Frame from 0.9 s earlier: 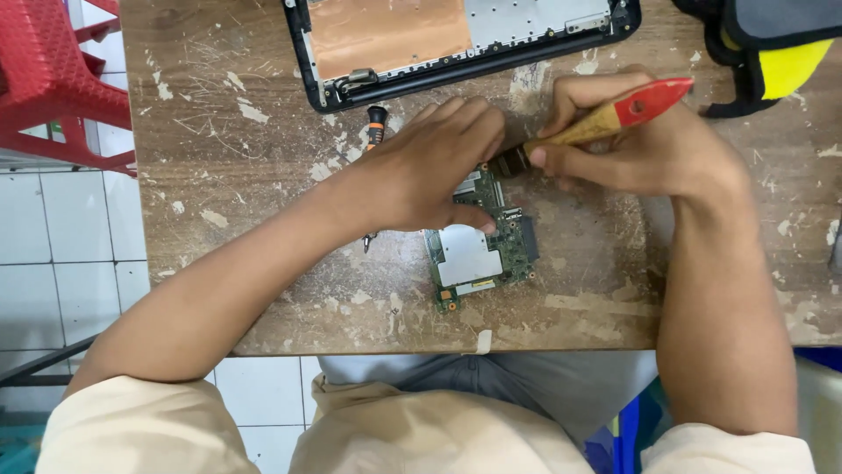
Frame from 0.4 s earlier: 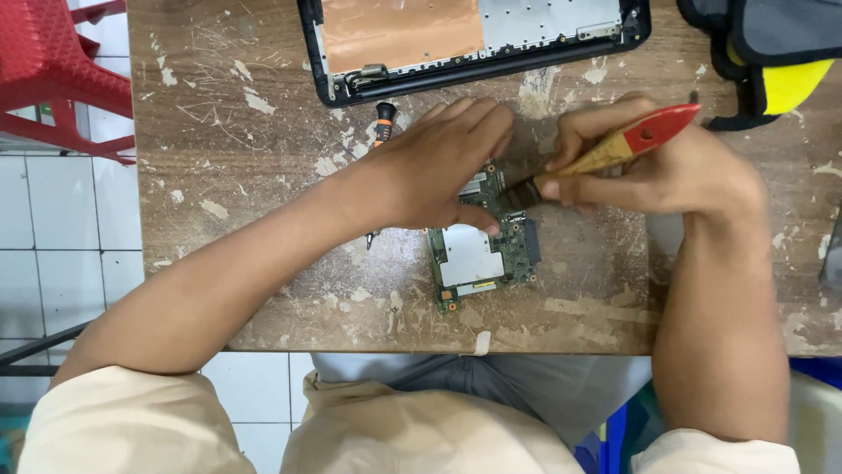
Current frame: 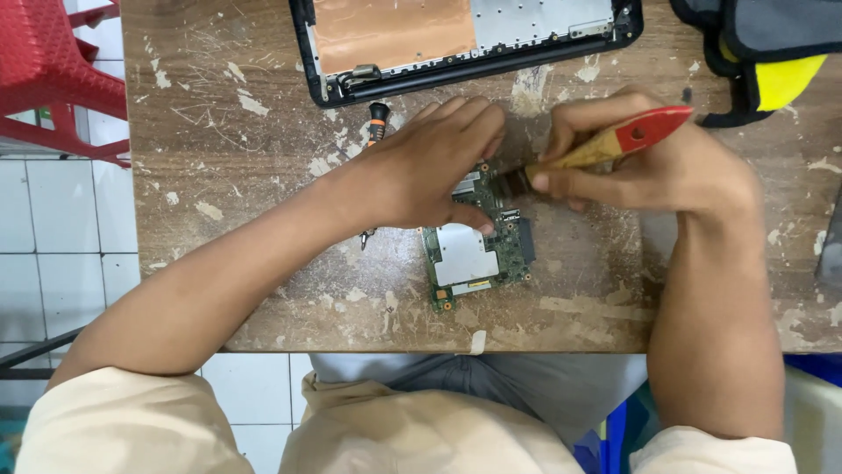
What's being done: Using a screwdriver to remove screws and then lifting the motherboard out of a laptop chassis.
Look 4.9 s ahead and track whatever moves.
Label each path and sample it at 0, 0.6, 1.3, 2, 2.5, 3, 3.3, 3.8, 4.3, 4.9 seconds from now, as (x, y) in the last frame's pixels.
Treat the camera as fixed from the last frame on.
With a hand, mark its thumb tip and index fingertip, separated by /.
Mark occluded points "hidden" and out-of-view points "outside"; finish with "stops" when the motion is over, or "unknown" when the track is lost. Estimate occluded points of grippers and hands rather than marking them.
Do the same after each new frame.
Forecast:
wooden paintbrush with red handle tip: (595, 150) (598, 145) (594, 157) (590, 157) (584, 166) (584, 171) (587, 175) (596, 133) (575, 132) (553, 151)
left hand: (491, 242)/(482, 167) (491, 242)/(481, 169) (487, 241)/(476, 167) (488, 240)/(477, 166) (490, 240)/(478, 167) (491, 239)/(476, 170) (494, 239)/(469, 181) (492, 238)/(469, 183) (489, 237)/(471, 182) (493, 235)/(492, 158)
right hand: (538, 189)/(574, 182) (538, 188)/(565, 182) (535, 195)/(565, 191) (532, 188)/(579, 181) (530, 197)/(565, 191) (529, 199)/(563, 196) (532, 201)/(568, 200) (536, 139)/(576, 151) (523, 174)/(509, 165) (514, 202)/(506, 199)

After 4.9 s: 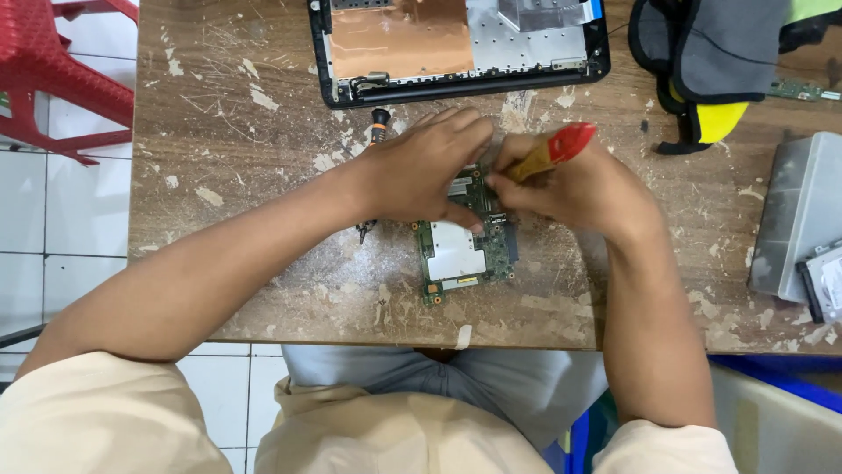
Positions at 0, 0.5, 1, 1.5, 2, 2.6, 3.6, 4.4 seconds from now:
wooden paintbrush with red handle tip: (537, 161) (538, 163) (543, 171) (551, 182) (526, 184) (517, 177) (522, 157) (532, 164)
left hand: (480, 235)/(482, 165) (479, 235)/(482, 163) (477, 233)/(482, 163) (476, 234)/(480, 164) (475, 240)/(489, 158) (469, 248)/(489, 155) (472, 243)/(498, 138) (472, 241)/(500, 139)
right hand: (500, 204)/(493, 201) (499, 205)/(495, 201) (504, 208)/(495, 197) (496, 195)/(499, 189) (478, 200)/(492, 200) (473, 189)/(487, 195) (464, 167)/(486, 173) (469, 174)/(496, 183)

